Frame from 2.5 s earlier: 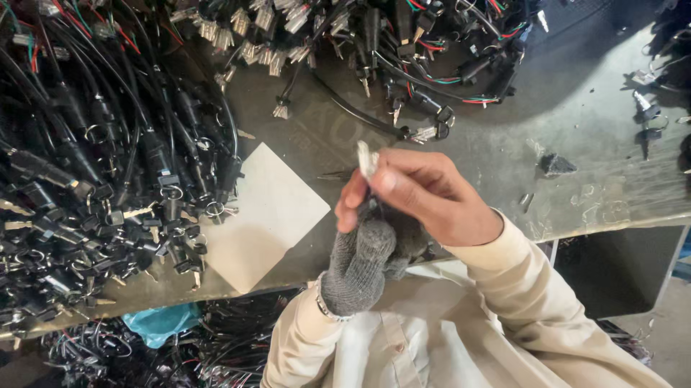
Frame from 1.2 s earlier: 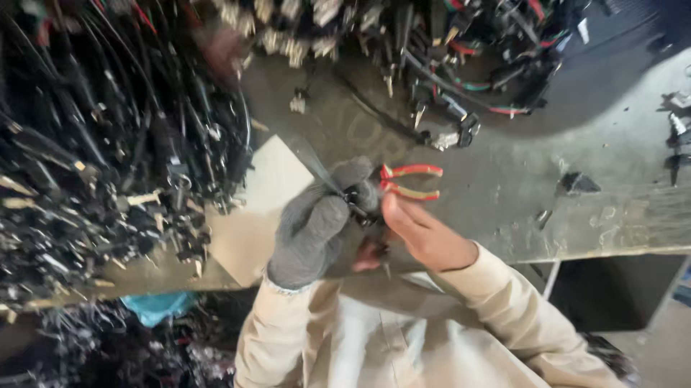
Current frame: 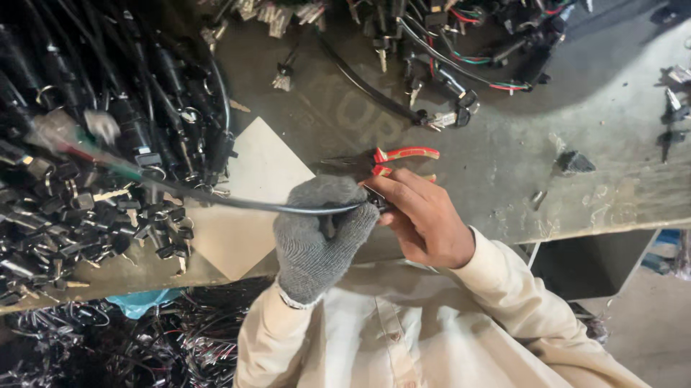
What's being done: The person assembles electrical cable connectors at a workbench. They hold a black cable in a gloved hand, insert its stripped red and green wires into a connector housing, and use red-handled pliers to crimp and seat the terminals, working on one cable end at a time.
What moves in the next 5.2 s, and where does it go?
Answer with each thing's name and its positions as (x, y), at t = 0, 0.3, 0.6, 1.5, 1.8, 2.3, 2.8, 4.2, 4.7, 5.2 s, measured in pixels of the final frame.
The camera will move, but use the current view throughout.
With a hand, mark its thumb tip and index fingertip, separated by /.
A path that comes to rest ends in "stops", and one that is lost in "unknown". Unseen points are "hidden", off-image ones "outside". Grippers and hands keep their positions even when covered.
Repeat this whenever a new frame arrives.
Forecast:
red-handled pliers: (383, 162) (383, 162) (383, 162) (383, 162) (383, 162) (385, 168) (381, 208) (382, 213) (380, 212) (389, 179)
black ignition switch cable: (254, 205) (253, 210) (248, 205) (247, 230) (297, 122) (319, 122) (424, 147) (395, 122) (419, 153) (12, 104)
left hand: (373, 214)/(357, 203) (361, 211)/(349, 183) (354, 210)/(341, 174) (369, 263)/(370, 241) (351, 203)/(354, 178) (324, 212)/(329, 187) (363, 252)/(355, 204) (360, 230)/(329, 177) (369, 247)/(356, 188) (83, 173)/outside
right hand: (383, 211)/(371, 179) (377, 212)/(365, 185) (373, 210)/(360, 187) (373, 247)/(357, 246) (363, 198)/(361, 184) (375, 188)/(391, 143) (371, 208)/(380, 186) (375, 222)/(386, 202) (369, 221)/(368, 198) (420, 57)/(412, 5)

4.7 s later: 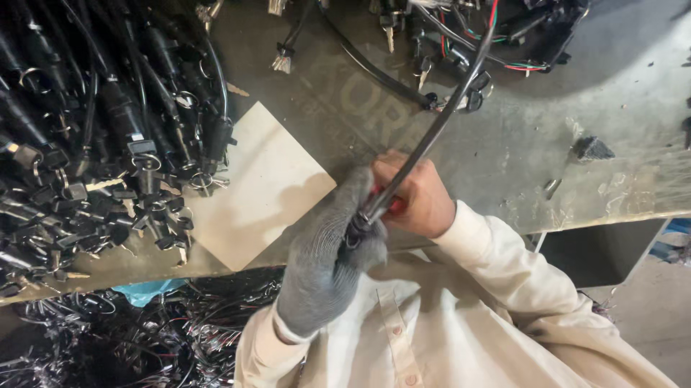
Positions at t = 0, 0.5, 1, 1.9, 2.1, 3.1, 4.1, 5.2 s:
red-handled pliers: (387, 200) (399, 162) stops
black ignition switch cable: (429, 138) outside hidden hidden hidden hidden hidden hidden
black ignition switch cable: hidden hidden hidden (289, 194) (243, 152) (316, 141) (236, 159) (280, 131)
left hand: (375, 237)/(361, 176) (71, 160)/outside (414, 184)/(364, 128) (275, 197)/(319, 184) (291, 191)/(318, 169) (301, 168)/(337, 155) (360, 206)/(336, 178) (373, 214)/(373, 177)
right hand: (374, 210)/(374, 186) (432, 32)/outside outside (345, 225)/(356, 215) (367, 196)/(380, 167) (381, 150)/(380, 140) (370, 209)/(365, 171) (374, 209)/(350, 200)

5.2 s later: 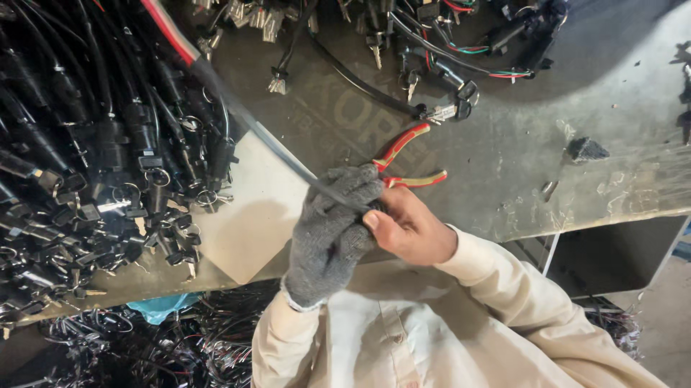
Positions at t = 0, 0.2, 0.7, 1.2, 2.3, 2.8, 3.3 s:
red-handled pliers: (389, 172) (389, 172) (389, 172) (375, 172) (390, 212) (385, 211) (398, 215)
black ignition switch cable: (279, 149) (269, 170) (293, 112) (284, 120) (419, 156) (383, 135) (391, 131)
left hand: (369, 224)/(369, 188) (368, 237)/(370, 203) (350, 213)/(359, 200) (317, 207)/(315, 174) (372, 253)/(346, 192) (375, 247)/(335, 193) (366, 232)/(339, 196)
right hand: (373, 219)/(350, 212) (365, 225)/(361, 232) (365, 211)/(352, 196) (368, 192)/(382, 145) (372, 205)/(389, 188) (386, 222)/(378, 186) (398, 223)/(406, 202)

